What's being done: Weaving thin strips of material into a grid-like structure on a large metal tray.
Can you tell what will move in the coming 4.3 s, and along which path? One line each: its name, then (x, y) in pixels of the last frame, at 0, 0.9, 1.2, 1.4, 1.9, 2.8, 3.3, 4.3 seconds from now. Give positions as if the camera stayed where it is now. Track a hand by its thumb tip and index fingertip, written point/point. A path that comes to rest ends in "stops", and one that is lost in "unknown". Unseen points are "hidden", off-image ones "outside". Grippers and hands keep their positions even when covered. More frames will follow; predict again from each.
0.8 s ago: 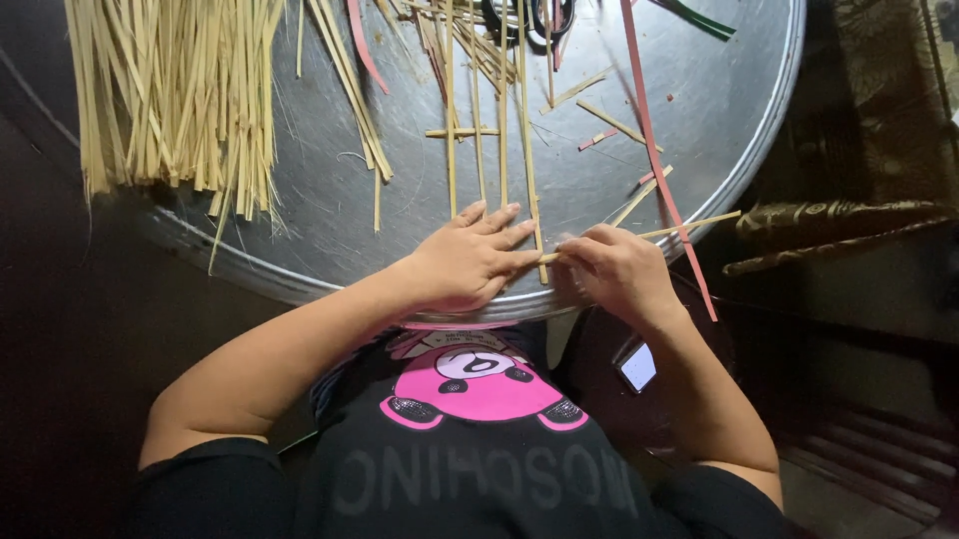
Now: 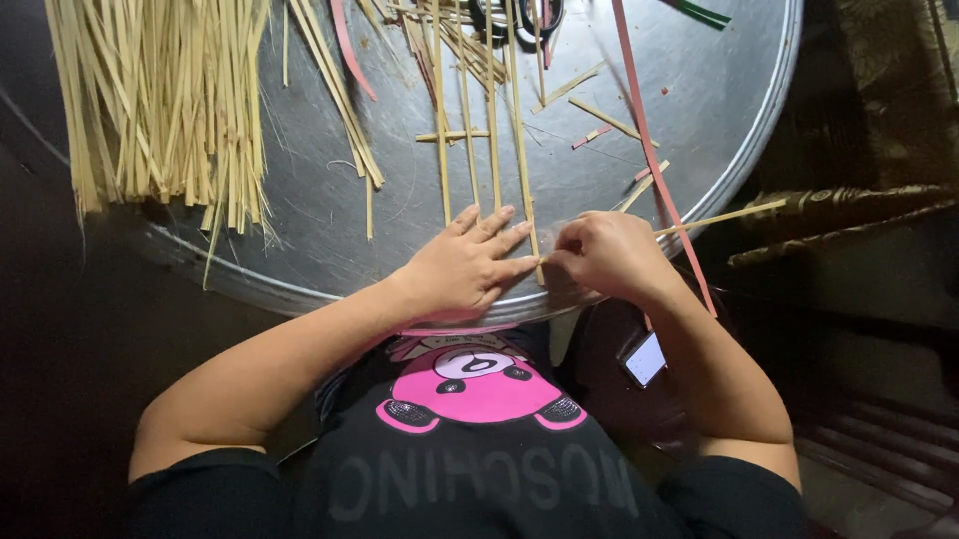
long bamboo strip: (665, 231) (667, 228) (676, 228) (680, 231) (669, 232) (836, 155) (582, 113) (371, 1)
left hand: (501, 285)/(537, 262) (500, 289)/(534, 260) (499, 289)/(523, 262) (499, 291)/(535, 262) (501, 290)/(536, 261) (490, 225)/(496, 209) (487, 80)/(494, 48) (343, 11)/(346, 16)
right hand: (554, 258)/(562, 257) (550, 253)/(561, 258) (539, 263)/(541, 268) (553, 264)/(560, 261) (561, 265)/(560, 260) (742, 129)/(738, 126) (518, 64)/(517, 56) (562, 54)/(588, 25)

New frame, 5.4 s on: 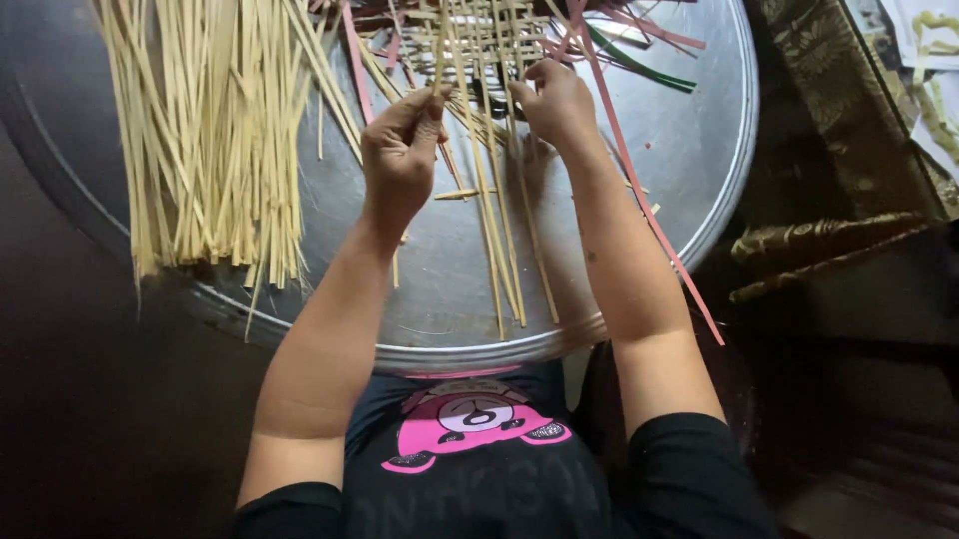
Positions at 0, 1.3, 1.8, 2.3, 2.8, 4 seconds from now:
long bamboo strip: (439, 75) (329, 52) (288, 43) (399, 74) (419, 91) (422, 92)
bunch of four bamboo strips: (494, 187) (637, 151) (395, 144) (367, 179) stops
left hand: (438, 106)/(447, 85) (344, 71)/(356, 55) (312, 70)/(323, 51) (409, 89)/(415, 90) (431, 108)/(424, 125) (428, 100)/(430, 103)
right hand: (510, 80)/(526, 76) (635, 163)/(611, 157) (370, 120)/(359, 109) (523, 74)/(524, 70) (467, 66)/(517, 67) unknown

